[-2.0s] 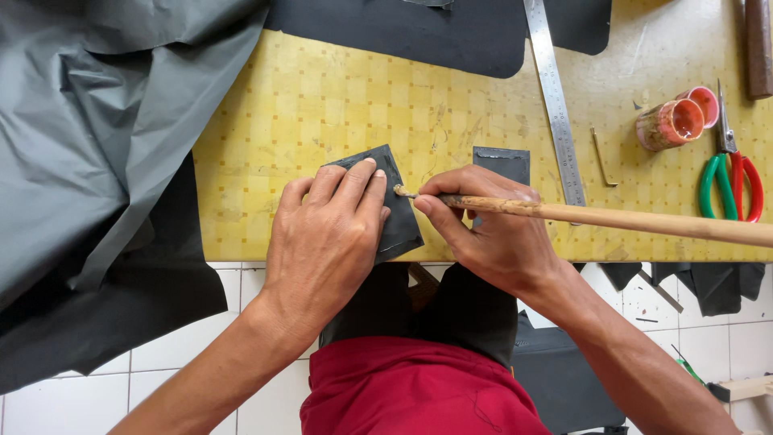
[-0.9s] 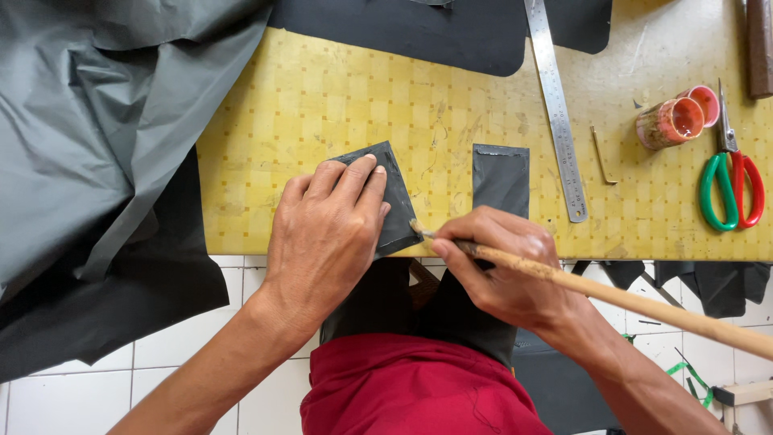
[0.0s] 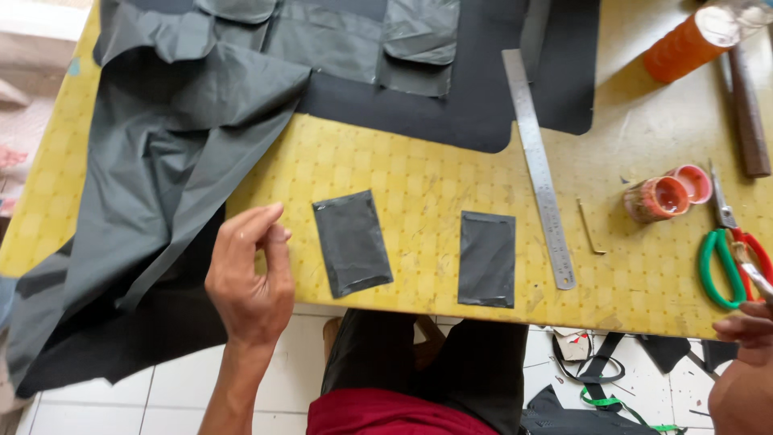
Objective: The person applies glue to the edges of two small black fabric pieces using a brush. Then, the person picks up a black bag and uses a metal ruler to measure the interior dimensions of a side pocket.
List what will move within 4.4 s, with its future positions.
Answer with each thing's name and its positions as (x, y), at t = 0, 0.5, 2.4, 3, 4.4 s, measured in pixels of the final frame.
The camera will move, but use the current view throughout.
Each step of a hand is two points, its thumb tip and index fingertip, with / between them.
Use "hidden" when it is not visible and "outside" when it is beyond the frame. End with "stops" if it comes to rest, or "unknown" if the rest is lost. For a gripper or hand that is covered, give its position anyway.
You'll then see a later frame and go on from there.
long wooden glue brush: (758, 280) outside (738, 213) (715, 206) (681, 208)
pink jar lid: (693, 184) (693, 184) (708, 180) (685, 150) (659, 150)
left hand: (272, 234)/(280, 219) (279, 232)/(276, 215) (292, 230)/(279, 220) (287, 232)/(276, 220) (309, 229)/(305, 222)
right hand: outside/(755, 316) (738, 214)/(761, 193) (704, 199)/(727, 149) (669, 164)/(716, 165) (642, 179)/(689, 146)

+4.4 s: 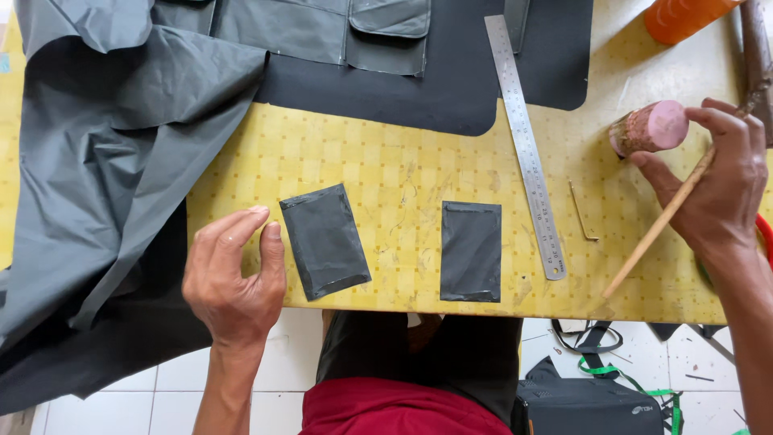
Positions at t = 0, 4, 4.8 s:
long wooden glue brush: (686, 190) (732, 161) (732, 161)
pink jar lid: (665, 123) (680, 131) hidden
metal ruler: (525, 146) (540, 146) outside
left hand: (271, 228)/(266, 221) (273, 362)/(258, 356) (349, 312)/(336, 292)
right hand: (644, 158)/(700, 120) (529, 172)/(558, 139) outside

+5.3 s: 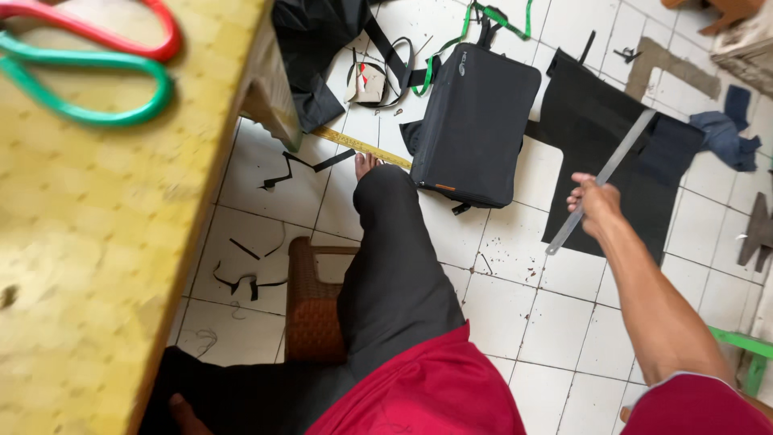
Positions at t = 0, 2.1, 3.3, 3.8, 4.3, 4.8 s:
metal ruler: (601, 180) hidden outside (661, 246) (615, 313) (647, 368)
black bag with buckles: (477, 126) (717, 233) (439, 237) (480, 274) (484, 277) (515, 260)
right hand: (586, 185)/(575, 181) outside outside (633, 292)/(682, 272) (648, 322)/(634, 299) (639, 350)/(654, 365)

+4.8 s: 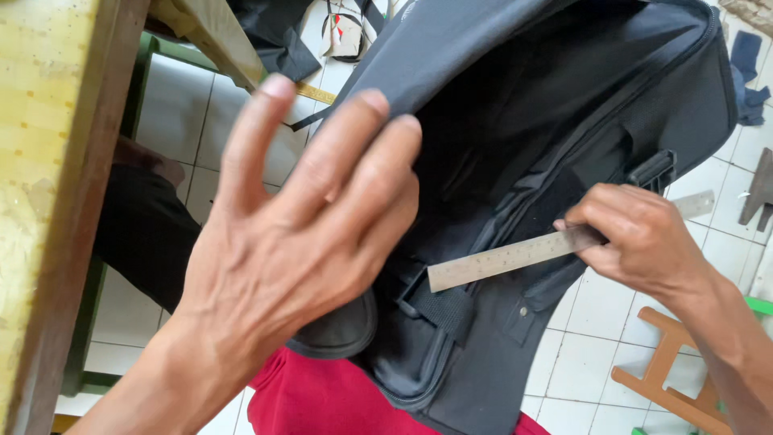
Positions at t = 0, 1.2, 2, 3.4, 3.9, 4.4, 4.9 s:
metal ruler: (571, 240) (505, 261) (505, 168) (488, 148) (491, 144) (490, 221) (546, 303)
black bag with buckles: (501, 193) (433, 188) (432, 207) (421, 207) (420, 201) (410, 193) (436, 219)
left hand: (408, 172)/(398, 167) (245, 240)/(264, 242) (411, 273)/(428, 241) (403, 278)/(427, 243) (401, 283)/(426, 245) (401, 283)/(424, 246) (405, 304)/(424, 262)
right hand: (565, 224)/(578, 236) (513, 272)/(453, 246) (498, 192)/(480, 171) (437, 216)/(413, 177) (430, 195)/(423, 170) (475, 246)/(461, 193) (500, 306)/(494, 260)

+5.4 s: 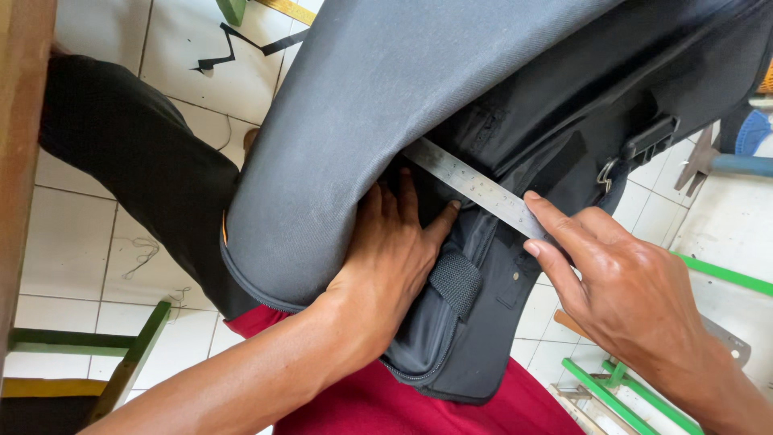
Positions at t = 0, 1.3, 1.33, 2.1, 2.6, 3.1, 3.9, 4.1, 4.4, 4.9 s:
metal ruler: (574, 248) (555, 271) (555, 270) (558, 274) stops
black bag with buckles: (459, 151) (475, 166) (474, 165) (472, 166) (473, 163) stops
left hand: (434, 252)/(456, 207) (426, 254)/(433, 219) (426, 254)/(433, 219) (426, 257)/(434, 220) stops
right hand: (536, 254)/(534, 202) (512, 274)/(506, 228) stops

